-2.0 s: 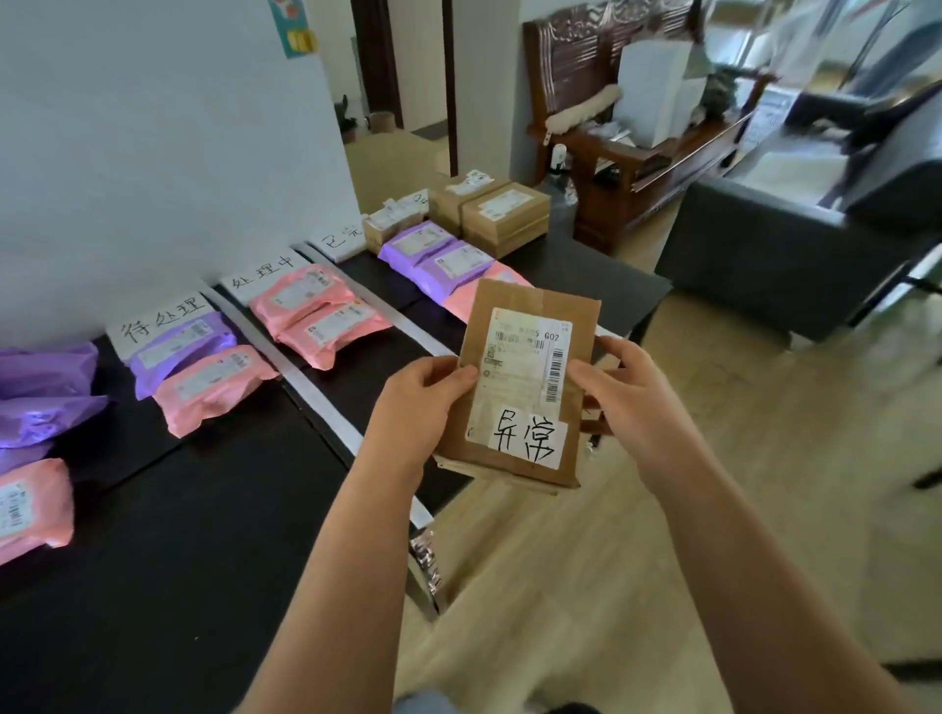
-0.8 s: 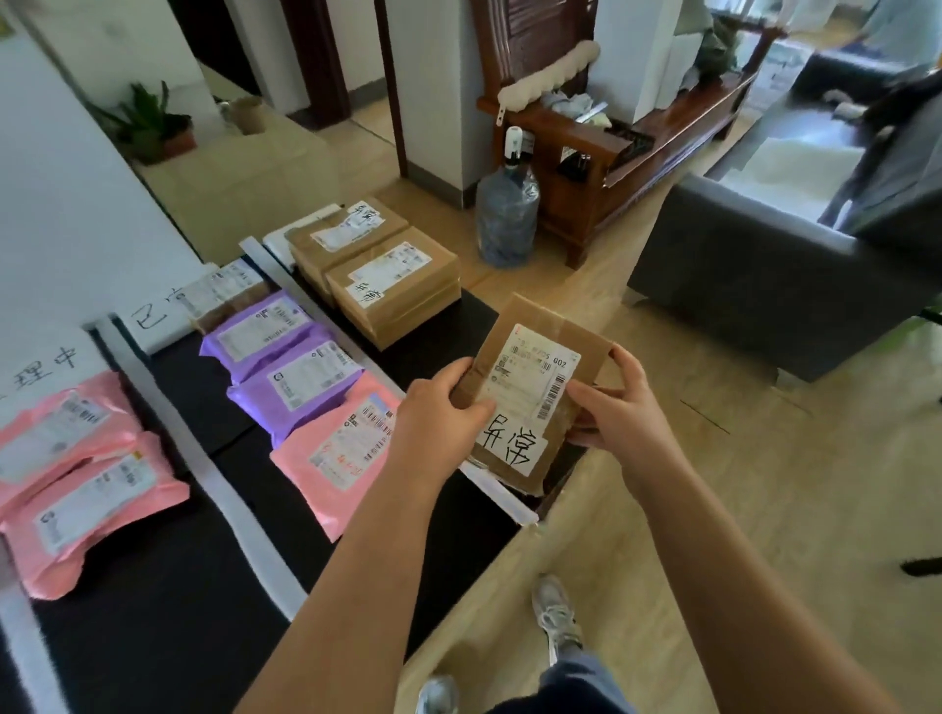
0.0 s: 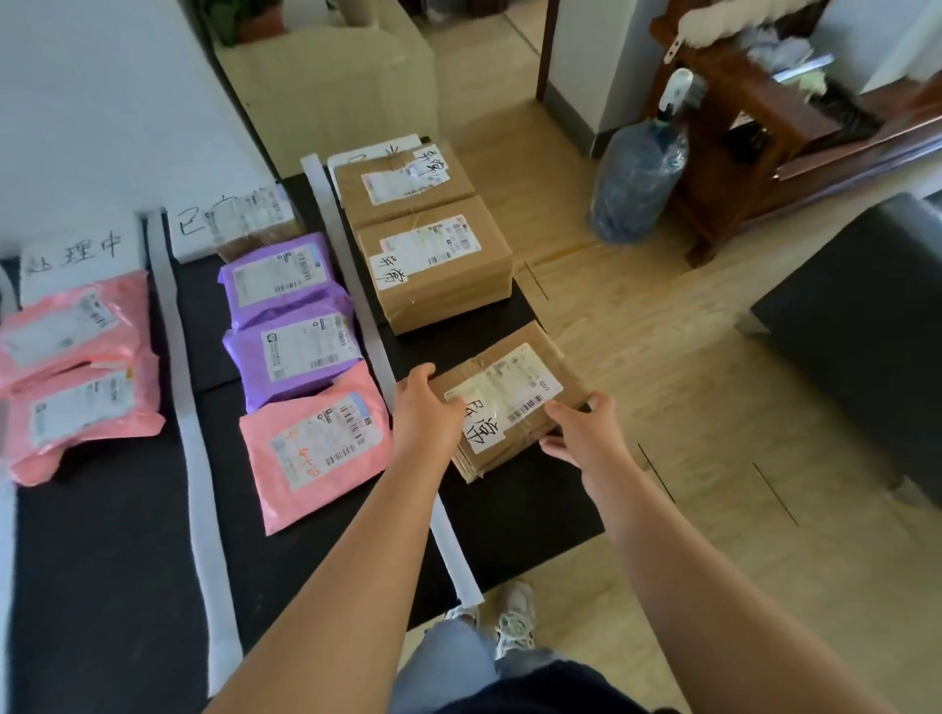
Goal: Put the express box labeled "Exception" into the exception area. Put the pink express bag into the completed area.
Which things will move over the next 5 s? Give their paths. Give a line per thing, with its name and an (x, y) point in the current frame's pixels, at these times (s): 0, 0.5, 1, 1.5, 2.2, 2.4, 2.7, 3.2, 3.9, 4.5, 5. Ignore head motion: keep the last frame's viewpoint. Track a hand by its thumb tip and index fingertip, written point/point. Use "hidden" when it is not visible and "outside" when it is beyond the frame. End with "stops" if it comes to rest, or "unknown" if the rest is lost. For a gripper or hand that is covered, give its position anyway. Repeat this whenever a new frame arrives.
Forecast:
cardboard box with yellowish label: (505, 400) (483, 355) (473, 330) (468, 322) (468, 322) (468, 322) hidden hidden hidden hidden hidden
left hand: (456, 397)/(429, 359) (441, 382)/(414, 364) (424, 354)/(402, 333) (393, 426)/(362, 396) outside outside outside outside outside outside outside
right hand: (545, 409)/(576, 394) (526, 361)/(539, 361) (514, 350)/(551, 335) (475, 378)/(483, 348) outside/(17, 638) outside outside outside outside outside outside

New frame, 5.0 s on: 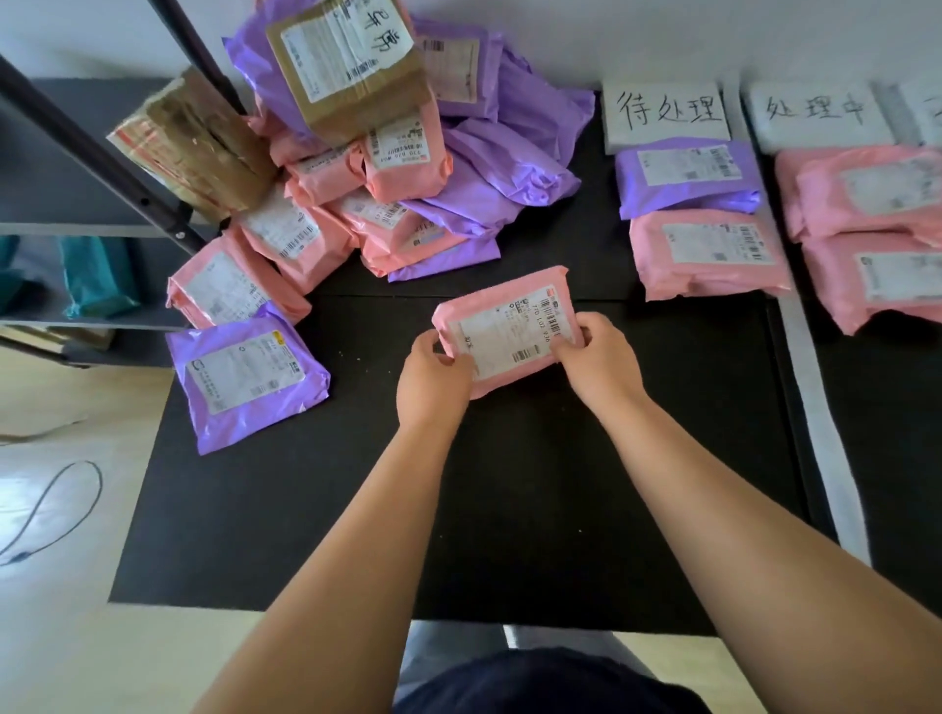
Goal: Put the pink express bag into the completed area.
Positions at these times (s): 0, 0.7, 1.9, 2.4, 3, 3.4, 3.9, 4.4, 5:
pink express bag: (508, 331) (555, 396) (564, 433) (561, 434) (572, 423) (589, 422) (595, 405) (581, 386) (608, 373)
left hand: (459, 353)/(435, 330) (507, 403)/(478, 363) (542, 431)/(528, 423) (530, 404)/(529, 411) (539, 399)/(535, 415) (550, 400)/(536, 410) (560, 396)/(556, 402) (557, 397)/(549, 392) (580, 371)/(568, 362)
right hand: (555, 335)/(566, 317) (605, 410)/(623, 389) (605, 430)/(604, 419) (602, 432)/(603, 420) (623, 417)/(618, 423) (653, 393)/(640, 413) (660, 404)/(660, 409) (650, 425)/(658, 425) (714, 368)/(710, 373)

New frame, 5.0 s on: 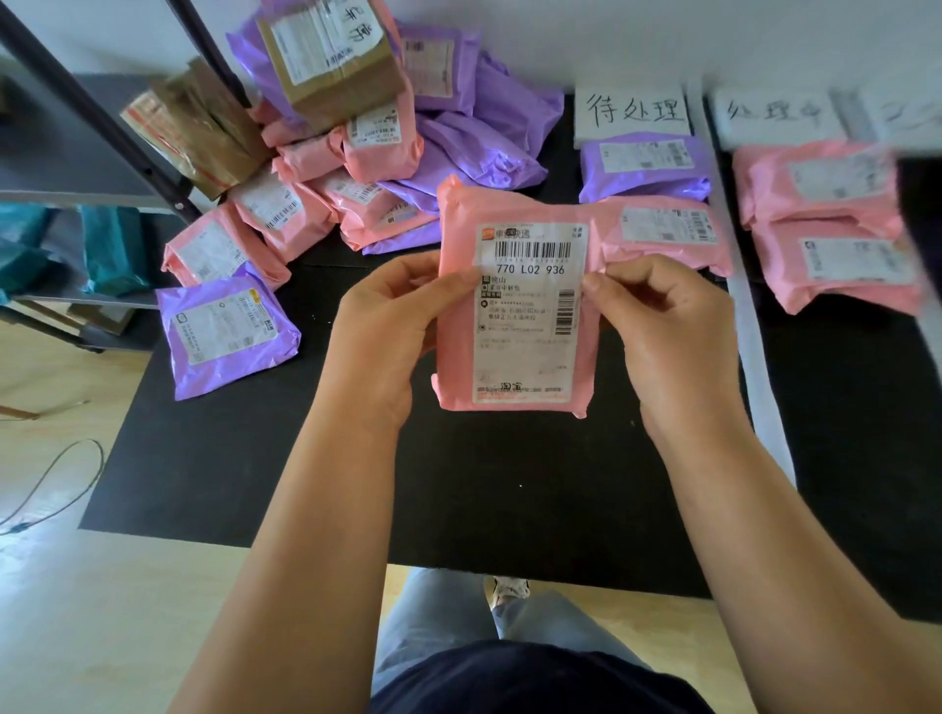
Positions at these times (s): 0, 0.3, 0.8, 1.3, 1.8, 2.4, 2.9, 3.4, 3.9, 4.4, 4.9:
pink express bag: (521, 302) (513, 249) (409, 116) (265, 10) (420, 201) (934, 638) outside outside outside outside outside
left hand: (471, 275)/(465, 271) (454, 191)/(460, 195) (365, 36)/(366, 16) outside (433, 92)/(441, 108) outside outside outside outside outside outside
right hand: (592, 278)/(587, 282) (599, 243)/(599, 252) (599, 107)/(585, 133) outside (620, 187)/(673, 78) outside outside outside outside outside outside

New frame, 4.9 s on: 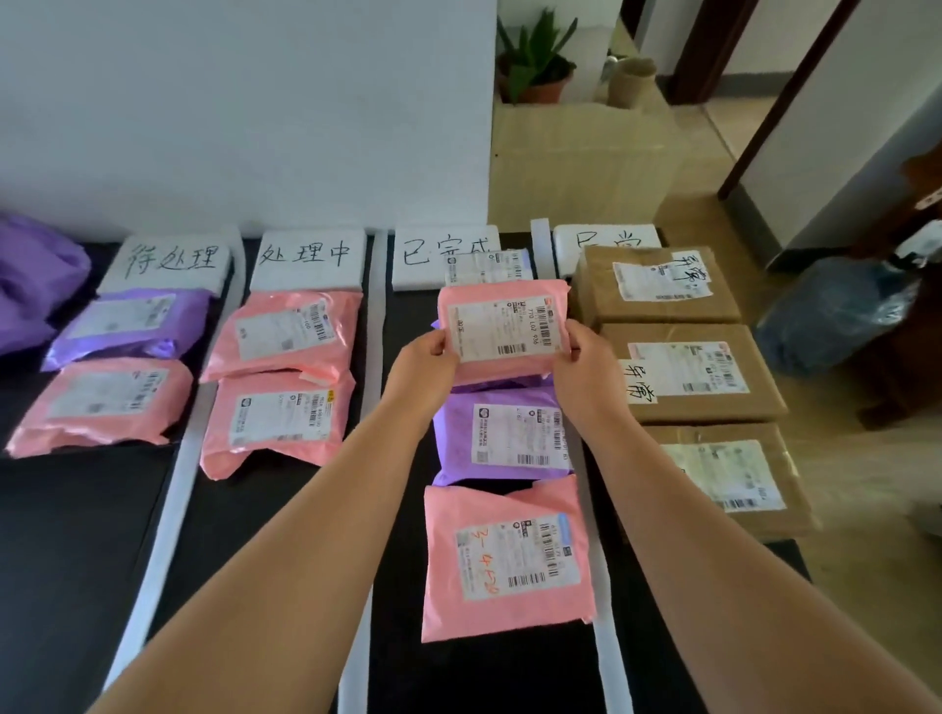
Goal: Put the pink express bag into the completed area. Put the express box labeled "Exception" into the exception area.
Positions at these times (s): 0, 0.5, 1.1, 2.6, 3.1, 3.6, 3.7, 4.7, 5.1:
left hand: (447, 362)/(470, 343) (447, 366)/(440, 328) (241, 504)/(230, 444) outside outside outside outside outside outside
right hand: (559, 355)/(546, 327) (549, 351)/(552, 322) (335, 459)/(343, 404) outside outside outside outside outside outside

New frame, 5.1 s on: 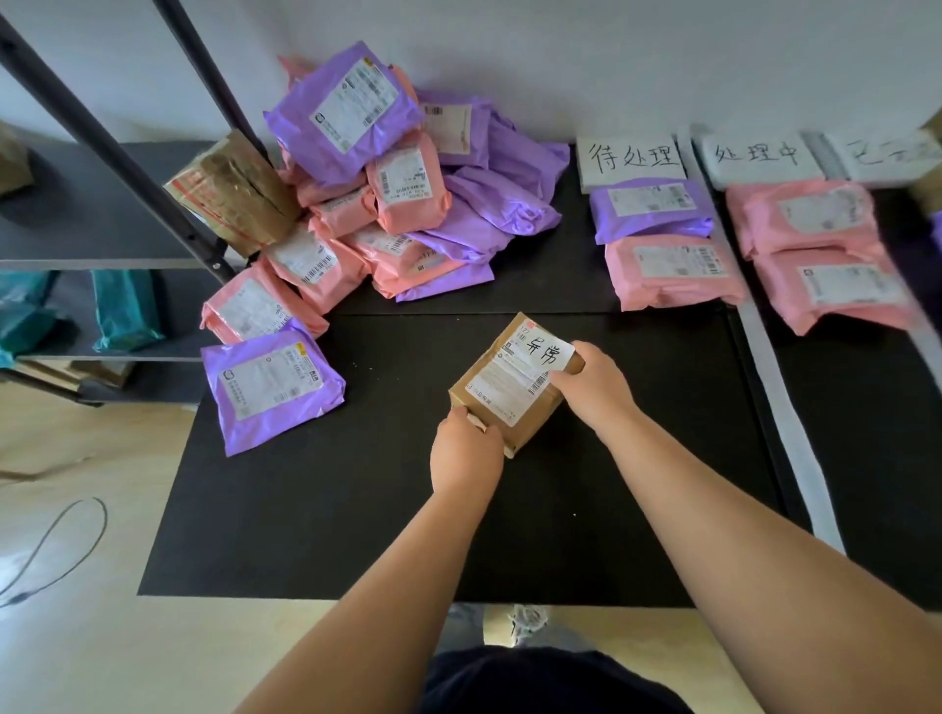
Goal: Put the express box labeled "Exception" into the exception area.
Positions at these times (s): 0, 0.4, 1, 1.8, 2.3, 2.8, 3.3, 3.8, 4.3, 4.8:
cardboard box with white label: (517, 380) (519, 383) (520, 403) (561, 325) (626, 288) (569, 265) (539, 257) (664, 365) outside outside
left hand: (484, 424)/(461, 403) (478, 392)/(448, 360) (495, 414)/(467, 405) (542, 319)/(502, 311) (583, 274)/(536, 259) (490, 233)/(455, 211) (424, 235)/(406, 190) (630, 311)/(611, 275) outside outside
right hand: (553, 369)/(563, 348) (556, 393)/(590, 364) (551, 401)/(567, 382) (607, 325)/(610, 303) (734, 214)/(737, 223) (695, 193)/(701, 176) (659, 202)/(688, 162) (774, 372)/(815, 309) outside outside

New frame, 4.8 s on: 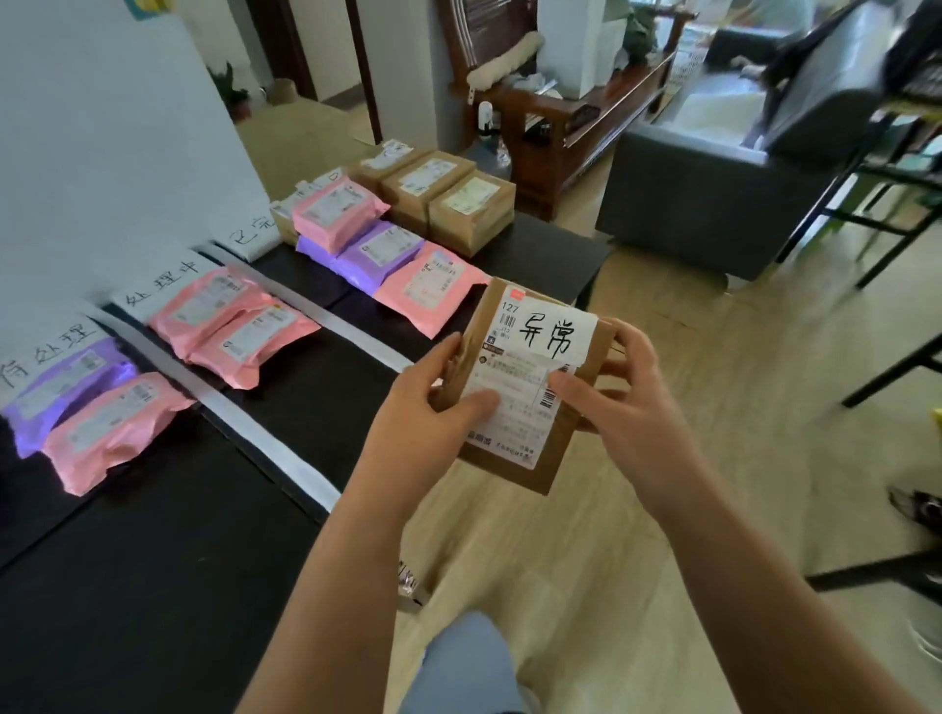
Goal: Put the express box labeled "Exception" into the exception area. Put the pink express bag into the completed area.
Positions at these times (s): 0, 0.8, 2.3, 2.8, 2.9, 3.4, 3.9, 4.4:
cardboard box with white label: (523, 384) (564, 213) (526, 206) (533, 205) (533, 205) hidden hidden hidden
left hand: (496, 386)/(468, 327) (534, 213)/(513, 213) (498, 224)/(472, 226) (431, 313)/(397, 315) (416, 362)/(382, 365) (304, 644)/(249, 659) outside outside
right hand: (555, 368)/(592, 315) (583, 207)/(605, 191) (533, 190)/(530, 177) (469, 262)/(453, 242) (457, 302)/(436, 280) (348, 512)/(311, 477) outside outside

